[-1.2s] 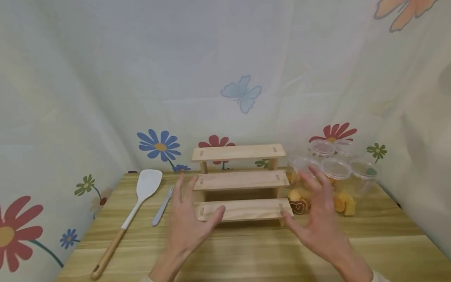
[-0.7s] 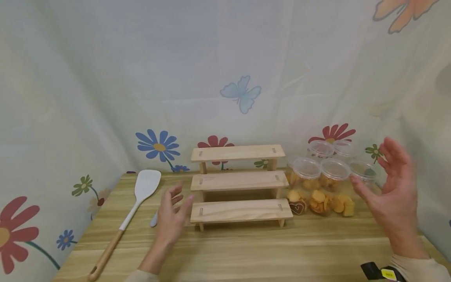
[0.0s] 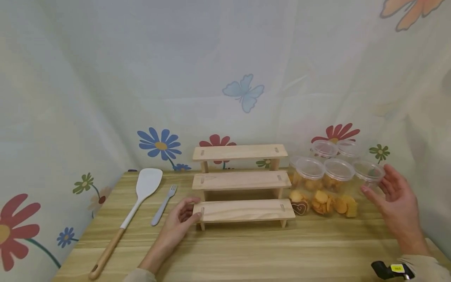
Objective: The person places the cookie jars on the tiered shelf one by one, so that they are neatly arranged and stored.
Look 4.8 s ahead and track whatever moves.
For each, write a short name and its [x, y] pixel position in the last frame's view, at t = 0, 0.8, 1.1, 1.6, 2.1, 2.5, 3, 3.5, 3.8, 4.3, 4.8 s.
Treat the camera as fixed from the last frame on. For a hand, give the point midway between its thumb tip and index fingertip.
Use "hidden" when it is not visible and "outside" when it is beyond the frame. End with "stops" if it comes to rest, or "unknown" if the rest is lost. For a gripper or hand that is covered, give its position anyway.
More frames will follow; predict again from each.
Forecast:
clear jar of thick yellow cookies: [357, 190] [357, 190] [357, 189] [358, 187] [378, 169] [393, 141] [370, 117] [309, 111] [276, 112] [235, 115] [211, 121]
right hand: [365, 175] [343, 190] [344, 190] [348, 190] [367, 172] [381, 146] [354, 126] [297, 120] [267, 120] [230, 123] [208, 126]

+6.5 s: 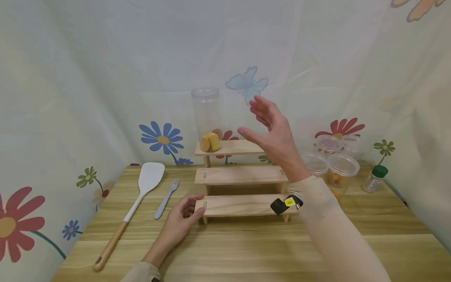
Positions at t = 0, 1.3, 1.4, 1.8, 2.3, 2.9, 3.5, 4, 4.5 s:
clear jar of round golden cookies: [338, 179] [338, 179] [338, 179] [338, 179] [334, 181] [335, 182] [335, 182] [336, 181] [349, 169]
right hand: [242, 115] [348, 150] [348, 154] [341, 168] [333, 178] [325, 184] [324, 187] [326, 187] [338, 176]

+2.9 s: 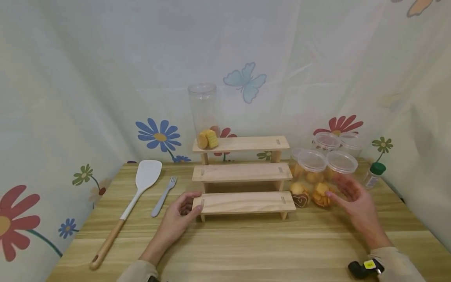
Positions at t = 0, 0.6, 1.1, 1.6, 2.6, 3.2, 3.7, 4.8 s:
clear jar of round golden cookies: [333, 179] [333, 180] [334, 178] [347, 167] [356, 123] [316, 106] [276, 107] [241, 116]
right hand: [323, 182] [322, 185] [324, 184] [336, 174] [341, 133] [302, 116] [266, 116] [237, 124]

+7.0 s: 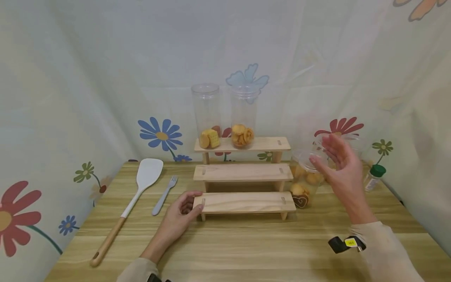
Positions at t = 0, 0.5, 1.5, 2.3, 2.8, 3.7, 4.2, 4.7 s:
clear jar with chocolate heart cookie: [306, 181] [306, 181] [306, 179] [307, 179] [308, 178] [321, 160] [320, 143] [305, 122]
right hand: [313, 146] [311, 162] [298, 181] [297, 184] [298, 183] [310, 168] [308, 149] [293, 129]

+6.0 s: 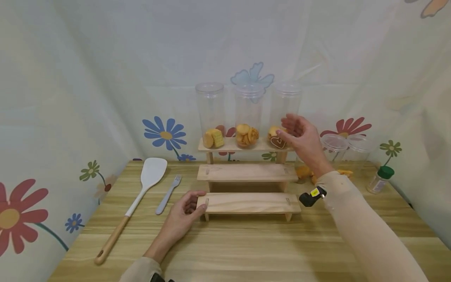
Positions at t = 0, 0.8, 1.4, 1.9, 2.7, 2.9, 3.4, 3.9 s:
right hand: [275, 124] [282, 125] [304, 135] [327, 136] [362, 139] [361, 143] [357, 148] [347, 159]

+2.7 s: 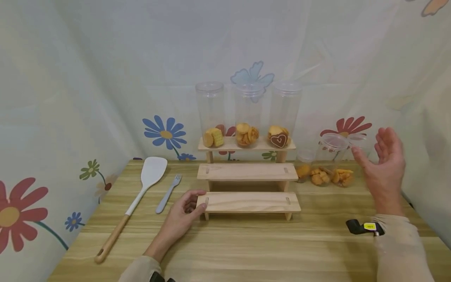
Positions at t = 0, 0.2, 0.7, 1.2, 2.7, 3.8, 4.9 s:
clear jar of flat orange biscuits: [350, 161] [350, 161] [350, 161] [350, 160] [377, 136] [314, 124] [218, 146]
right hand: [363, 138] [362, 142] [357, 147] [347, 158] [363, 143] [300, 132] [214, 148]

